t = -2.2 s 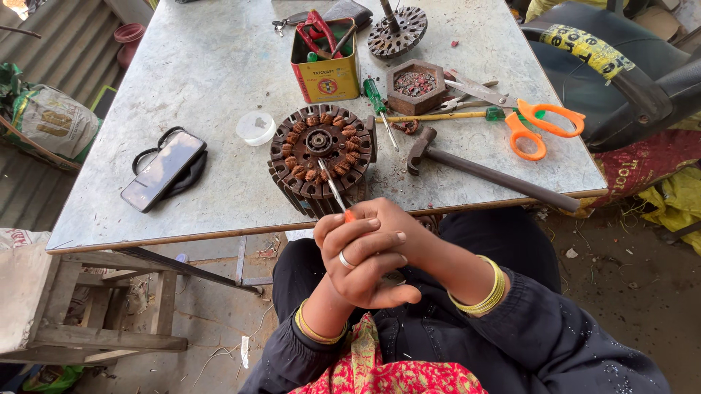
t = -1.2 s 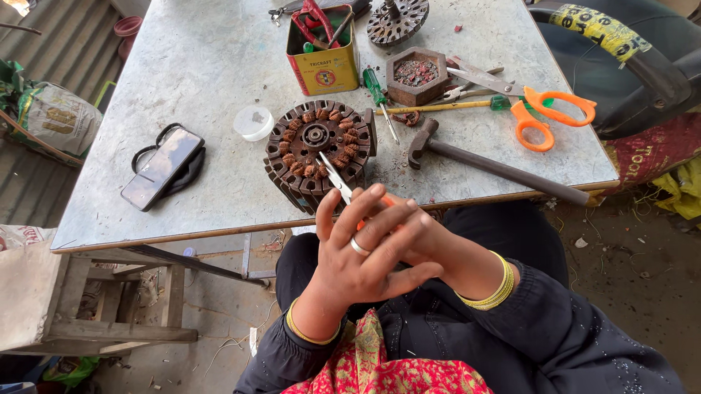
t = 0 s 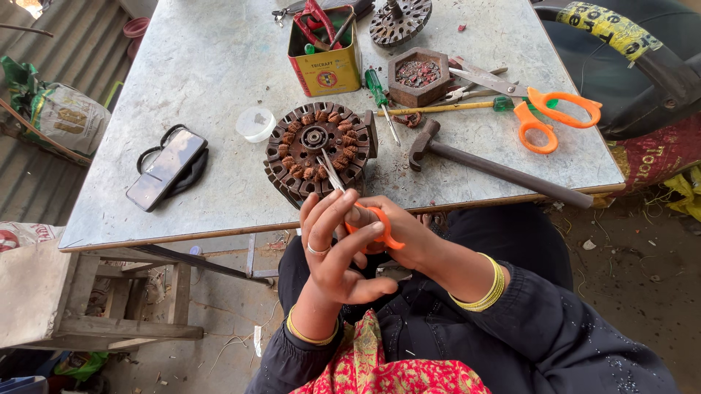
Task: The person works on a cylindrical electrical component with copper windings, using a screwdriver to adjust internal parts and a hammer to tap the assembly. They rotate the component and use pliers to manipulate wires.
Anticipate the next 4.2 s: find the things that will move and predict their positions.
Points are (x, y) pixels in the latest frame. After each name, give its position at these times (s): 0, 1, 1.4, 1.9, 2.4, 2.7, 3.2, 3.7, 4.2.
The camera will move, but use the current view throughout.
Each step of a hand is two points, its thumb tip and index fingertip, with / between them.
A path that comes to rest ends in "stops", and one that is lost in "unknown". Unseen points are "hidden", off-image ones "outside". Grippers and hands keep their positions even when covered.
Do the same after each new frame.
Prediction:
small orange-handled scissors: (348, 204) (404, 279) (415, 243) (425, 273) (427, 290) (427, 298) (536, 352) outside (458, 274)
round stator with copper windings and shaft: (315, 143) (315, 143) (315, 143) (315, 143) (315, 143) (315, 143) (316, 143) (335, 133) (325, 155)
ribbed cylindrical motor housing: (309, 188) (309, 188) (309, 188) (309, 188) (309, 188) (309, 188) (342, 197) (373, 172) (359, 193)
left hand: (395, 287)/(373, 223) (404, 254)/(403, 223) (417, 252)/(420, 220) (405, 291)/(410, 258) (385, 317)/(401, 292) (372, 317)/(365, 279) (336, 200)/(257, 134) (380, 165)/(281, 153) (352, 214)/(273, 181)
right hand: (350, 217)/(347, 228) (398, 269)/(401, 249) (415, 271)/(415, 237) (426, 293)/(418, 271) (420, 318)/(413, 294) (424, 336)/(414, 299) outside/(491, 337) outside (513, 283)/(443, 296)

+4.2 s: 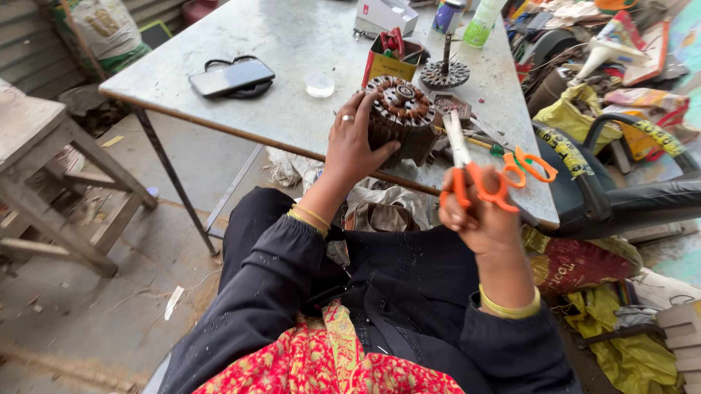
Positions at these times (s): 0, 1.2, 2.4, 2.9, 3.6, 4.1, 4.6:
small orange-handled scissors: (467, 171) (390, 136) hidden (482, 137) (476, 152) stops
ribbed cylindrical motor housing: (403, 138) (381, 131) (387, 127) stops
left hand: (395, 146)/(372, 92) (386, 140)/(363, 91) (409, 167)/(414, 149) (412, 183)/(414, 152) (418, 203)/(426, 188) (420, 207)/(428, 197) (417, 208)/(425, 198)
right hand: (500, 170)/(449, 187) (394, 133)/(382, 152) (392, 197)/(407, 170) (483, 155)/(495, 146) (488, 151)/(491, 147) (457, 120)/(460, 120) (442, 128)/(439, 125)

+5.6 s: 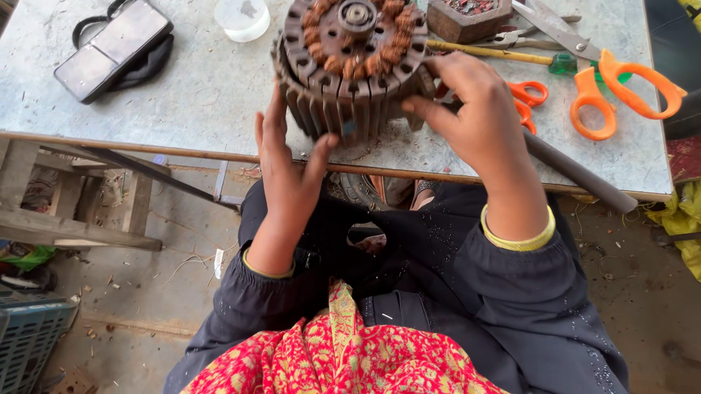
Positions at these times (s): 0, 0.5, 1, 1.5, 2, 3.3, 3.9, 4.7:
left hand: (336, 139)/(277, 92) (312, 156)/(260, 116) (317, 169)/(302, 138) (294, 142)/(291, 133) (280, 98)/(275, 88) (261, 69)/(260, 50) (311, 154)/(305, 148) (227, 101)/(216, 105)
right hand: (406, 107)/(423, 68) (441, 104)/(457, 75) (438, 111)/(452, 85) (444, 113)/(457, 90) (439, 118)/(451, 93) (427, 127)/(440, 101) stops

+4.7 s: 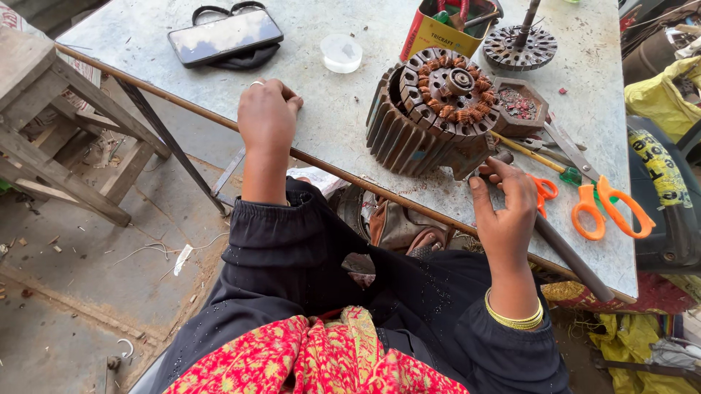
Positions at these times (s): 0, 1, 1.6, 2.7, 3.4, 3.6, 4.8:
round stator with copper windings and shaft: (452, 89) (452, 89) (452, 89) (452, 89) (450, 90) (448, 89) (410, 54)
left hand: (299, 100)/(289, 100) (387, 84)/(381, 78) (343, 80)/(340, 69) (380, 87)/(392, 58) (429, 144)/(402, 40) (431, 142)/(403, 35) (383, 73)/(369, 42)
right hand: (471, 178)/(486, 162) (466, 181)/(481, 167) (466, 181)/(481, 168) (463, 182)/(479, 170) (494, 136)/(498, 116) (500, 119)/(493, 106) (441, 72)/(425, 53)

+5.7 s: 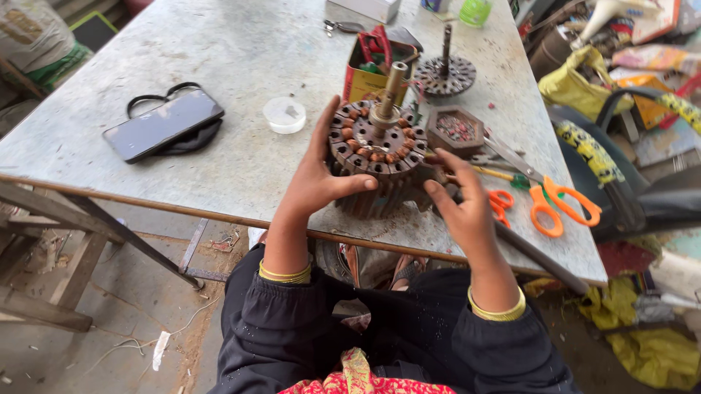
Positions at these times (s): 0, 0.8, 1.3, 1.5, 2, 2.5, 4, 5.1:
large orange-handled scissors: (543, 184) (543, 184) (535, 158) (494, 153) stops
round stator with copper windings and shaft: (378, 136) (385, 154) (381, 161) (385, 163) (384, 160) (387, 159) (385, 169) (380, 176)
ribbed cylindrical motor housing: (375, 195) (375, 206) (376, 218) stops
long yellow screwdriver with green handle: (489, 172) (489, 172) (489, 172) (489, 172) (475, 164) (496, 154) (528, 139) (552, 293)
left hand: (376, 188)/(335, 97) (379, 219)/(332, 103) (374, 227)/(333, 125) (374, 229)/(332, 129) (384, 228)/(332, 126) (385, 228)/(343, 119) (400, 237)/(352, 126) (389, 237)/(339, 128)
right hand: (427, 184)/(438, 153) (504, 199)/(540, 153) (528, 182)/(563, 159) (523, 176)/(545, 148) (534, 199)/(538, 182) (561, 192)/(566, 172) (556, 255)/(561, 214) outside/(674, 356)

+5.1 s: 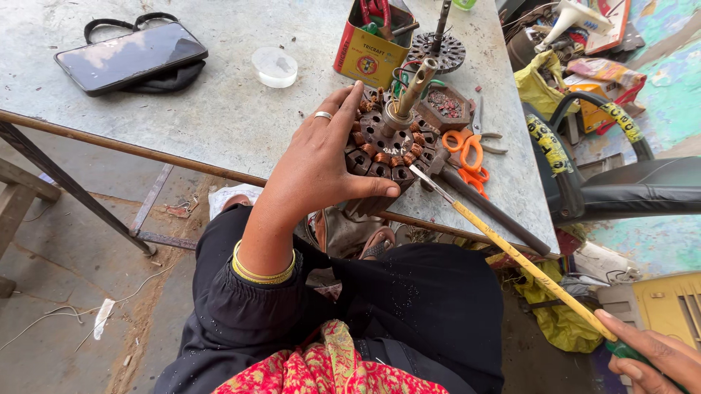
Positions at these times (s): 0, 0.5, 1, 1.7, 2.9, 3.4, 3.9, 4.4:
long yellow screwdriver with green handle: (524, 263) (538, 266) (539, 257) (529, 246) (482, 240) (460, 243) (456, 248) (487, 244)
left hand: (395, 199)/(355, 81) (391, 199)/(362, 73) (392, 194)/(375, 79) (387, 186)/(366, 71) (413, 127)/(383, 53) (428, 96)/(392, 108) (424, 96)/(391, 107) (419, 92)/(393, 103)
right hand: (624, 358)/(608, 318) (653, 362)/(629, 333) (626, 352)/(608, 321) (597, 343)/(587, 310) (526, 321)/(527, 273) (496, 322)/(498, 286) (490, 325)/(483, 292) (538, 328)/(536, 282)

